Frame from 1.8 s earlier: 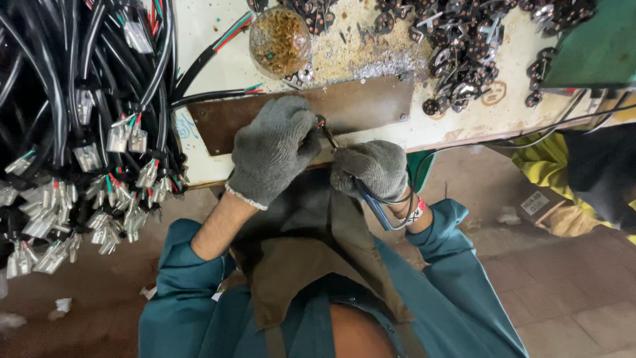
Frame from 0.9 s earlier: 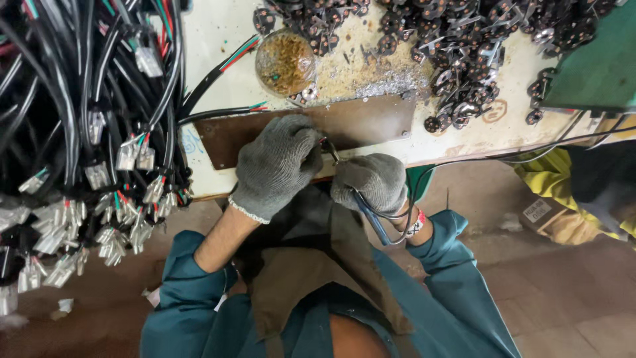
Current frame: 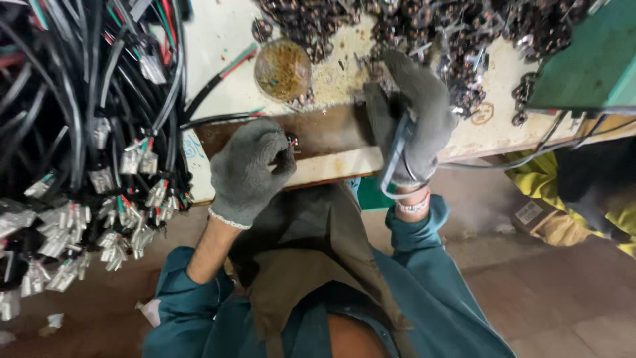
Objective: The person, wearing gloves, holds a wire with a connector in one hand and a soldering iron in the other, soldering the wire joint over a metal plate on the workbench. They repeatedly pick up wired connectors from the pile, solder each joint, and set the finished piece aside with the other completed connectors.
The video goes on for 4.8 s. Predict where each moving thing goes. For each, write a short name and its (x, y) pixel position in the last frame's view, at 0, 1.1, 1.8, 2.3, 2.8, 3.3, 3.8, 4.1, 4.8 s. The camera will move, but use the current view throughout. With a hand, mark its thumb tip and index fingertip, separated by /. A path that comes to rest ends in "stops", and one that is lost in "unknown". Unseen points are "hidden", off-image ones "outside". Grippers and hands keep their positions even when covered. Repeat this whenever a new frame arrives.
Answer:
soldering iron with blue handle: (405, 134) (355, 121) (362, 172) (344, 192) (399, 215) (360, 181) (388, 173) (382, 173) (415, 210)
black cable with colored wires and clear connector: hidden hidden hidden hidden (226, 207) (271, 173) (235, 153) (207, 137) (102, 80)
round black switch contact disc: (292, 142) (290, 144) (289, 144) (291, 145) (314, 151) (317, 150) hidden hidden hidden
left hand: (286, 151)/(280, 147) (286, 153)/(280, 148) (281, 152)/(279, 148) (283, 153)/(279, 146) (307, 164)/(302, 160) (265, 179)/(262, 160) (263, 162)/(269, 146) (100, 154)/(72, 130) (298, 191)/(297, 185)
right hand: (374, 94)/(394, 79) (338, 74)/(362, 55) (348, 148)/(352, 135) (331, 166)/(336, 155) (355, 174)/(361, 170) (327, 151)/(351, 145) (364, 142)/(386, 146) (360, 140)/(380, 137) (352, 172)/(359, 173)

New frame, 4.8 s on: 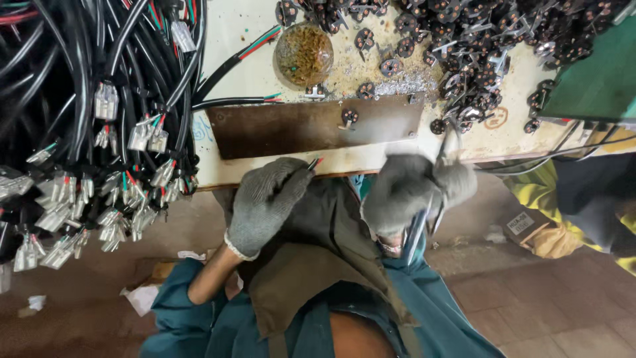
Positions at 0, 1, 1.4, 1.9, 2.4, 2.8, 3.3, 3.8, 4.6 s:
soldering iron with blue handle: (427, 204) (377, 195) (385, 188) (394, 182) (384, 169) (384, 187) (377, 190) (376, 192) (371, 196)
black cable with colored wires and clear connector: (306, 169) (316, 175) (324, 175) (302, 170) (299, 137) (232, 182) (234, 180) stops
round black switch contact disc: (349, 116) (349, 116) (349, 116) (349, 116) (345, 126) (327, 128) stops
left hand: (310, 178)/(309, 172) (315, 183)/(317, 174) (321, 182)/(317, 178) (319, 161)/(312, 156) (311, 129)/(300, 126) (318, 148)/(314, 140) (320, 145)/(316, 137) (330, 155)/(323, 134) (328, 158)/(322, 135)
right hand: (365, 162)/(372, 163) (340, 185)/(368, 163) (335, 198)/(338, 177) (349, 162)/(360, 152) (351, 141)/(365, 138) (347, 160)/(371, 150) (348, 174)/(359, 163) (349, 172)/(353, 165) (346, 179)/(346, 168)

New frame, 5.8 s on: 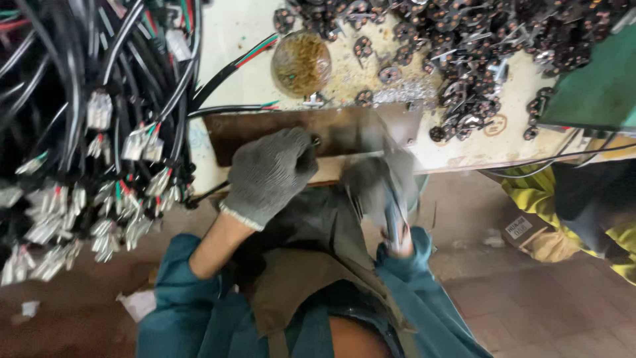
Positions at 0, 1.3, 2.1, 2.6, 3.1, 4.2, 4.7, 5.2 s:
soldering iron with blue handle: (392, 189) (375, 195) (378, 191) (379, 188) (377, 192) (396, 178) (356, 185) (361, 181)
black cable with colored wires and clear connector: (219, 187) (231, 202) (305, 150) (311, 163) (301, 156) (284, 52) (319, 177) (230, 197)
round black switch contact disc: (315, 141) (317, 134) (306, 134) (311, 143) (299, 133) (262, 21) (317, 151) (327, 143)
left hand: (311, 154)/(305, 147) (319, 148)/(306, 148) (303, 169)/(306, 155) (307, 174)/(306, 165) (302, 162)/(298, 158) (284, 63)/(282, 56) (313, 175)/(310, 169) (317, 159)/(313, 146)
right hand: (370, 170)/(371, 165) (334, 172)/(338, 163) (346, 170)/(366, 150) (329, 180)/(342, 158) (330, 178)/(346, 162) (360, 150)/(371, 154) (335, 166)/(340, 158) (323, 169)/(344, 150)

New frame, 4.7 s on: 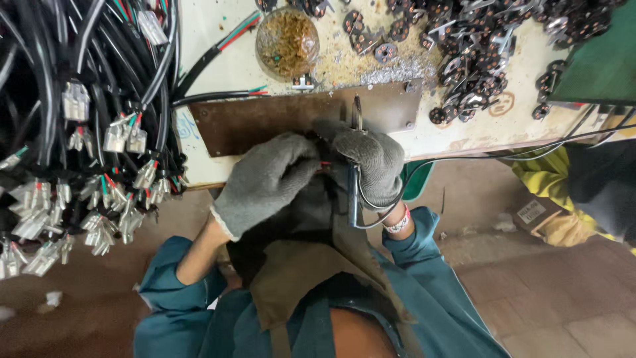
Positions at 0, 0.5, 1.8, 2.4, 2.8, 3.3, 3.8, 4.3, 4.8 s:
soldering iron with blue handle: (355, 171) (359, 167) (371, 191) (368, 191) (365, 192) (371, 183) (373, 189) (432, 213) (372, 161)
black cable with colored wires and clear connector: (316, 164) (225, 186) (232, 181) stops
round black switch contact disc: (312, 137) (322, 128) (323, 128) (323, 125) (324, 129) (325, 126) (327, 133) (325, 126) (325, 125)
round black switch contact disc: hidden hidden (364, 43) (364, 43) (364, 43) (364, 43) (364, 43) (364, 43) (344, 113)
left hand: (309, 162)/(306, 155) (313, 145)/(308, 131) (319, 147)/(315, 128) (321, 142)/(316, 124) (322, 152)/(316, 135) (318, 141)/(317, 128) (317, 145)/(317, 129) (318, 135)/(317, 126) (320, 135)/(315, 127)
right hand: (333, 152)/(337, 144) (320, 156)/(340, 135) (348, 178)/(351, 163) (342, 170)/(347, 159) (342, 176)/(340, 165) (343, 168)/(348, 159) (349, 170)/(354, 160) (378, 186)/(388, 180) (361, 136)/(355, 128)

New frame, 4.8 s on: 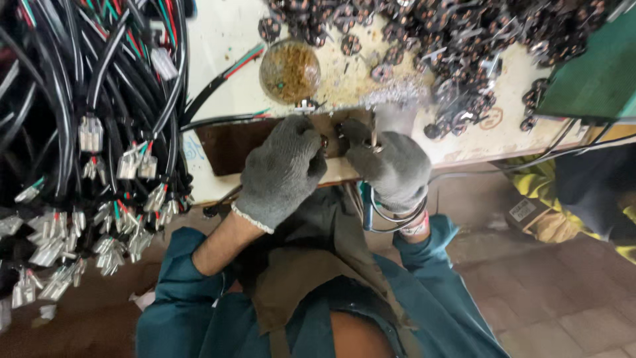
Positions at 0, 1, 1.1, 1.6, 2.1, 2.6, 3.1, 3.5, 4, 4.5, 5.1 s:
soldering iron with blue handle: (369, 174) (376, 178) (369, 179) (415, 190) (381, 180) (402, 166) (395, 162) (432, 183) (369, 188) (379, 197) (384, 195)
black cable with colored wires and clear connector: (231, 197) (215, 202) (215, 203) (213, 204) (231, 198) (328, 154) hidden hidden hidden hidden hidden
black cable with colored wires and clear connector: hidden hidden hidden hidden hidden hidden hidden (322, 189) (302, 167) (309, 179) (303, 182)
round black switch contact disc: (323, 142) (302, 147) (302, 146) (300, 144) (323, 147) hidden hidden hidden hidden hidden hidden
left hand: (318, 152)/(314, 145) (298, 160)/(292, 154) (297, 158)/(290, 155) (296, 155)/(289, 150) (317, 167)/(315, 150) (294, 174)/(297, 150) (52, 148)/(6, 115) (291, 218)/(292, 194) (300, 177)/(299, 170) (305, 184)/(304, 171) (311, 195)/(309, 186)
right hand: (357, 150)/(352, 143) (348, 144)/(371, 140) (354, 153)/(354, 141) (385, 166)/(406, 146) (357, 160)/(363, 149) (379, 132)/(414, 124) (371, 137)/(392, 134) (396, 154)/(386, 150) (343, 166)/(334, 169) (323, 181)/(337, 173) (325, 187)/(336, 179)

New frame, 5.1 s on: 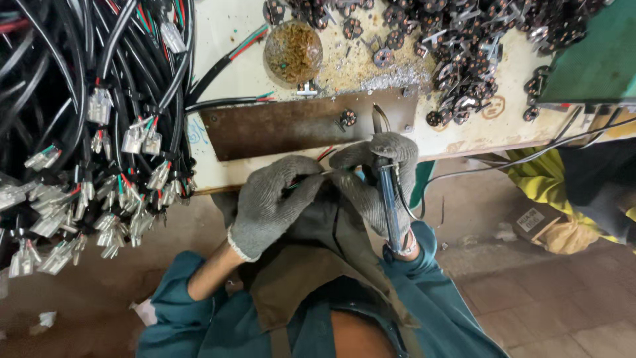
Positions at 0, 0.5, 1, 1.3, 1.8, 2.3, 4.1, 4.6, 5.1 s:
soldering iron with blue handle: (388, 184) (387, 180) (372, 167) (382, 165) (364, 164) (373, 197) (360, 200) (441, 209) (381, 180)
black cable with colored wires and clear connector: (306, 171) (304, 179) (274, 85) (277, 153) (301, 143) (315, 148) (324, 149) (300, 151) (315, 149)
round black switch contact disc: (348, 118) (348, 118) (345, 121) (344, 127) (324, 124) (325, 130) (325, 130) (308, 132) (317, 131)
left hand: (313, 184)/(312, 176) (322, 181)/(321, 177) (300, 69)/(291, 65) (292, 150)/(287, 140) (312, 143)/(303, 137) (319, 143)/(311, 136) (319, 146)/(315, 132) (309, 144)/(306, 138) (323, 153)/(310, 137)
right hand: (328, 178)/(339, 167) (335, 172)/(338, 165) (337, 137)/(361, 141) (353, 141)/(371, 132) (337, 144)/(362, 137) (351, 180)/(354, 169) (341, 188)/(340, 175) (428, 177)/(429, 179) (349, 147)/(353, 144)

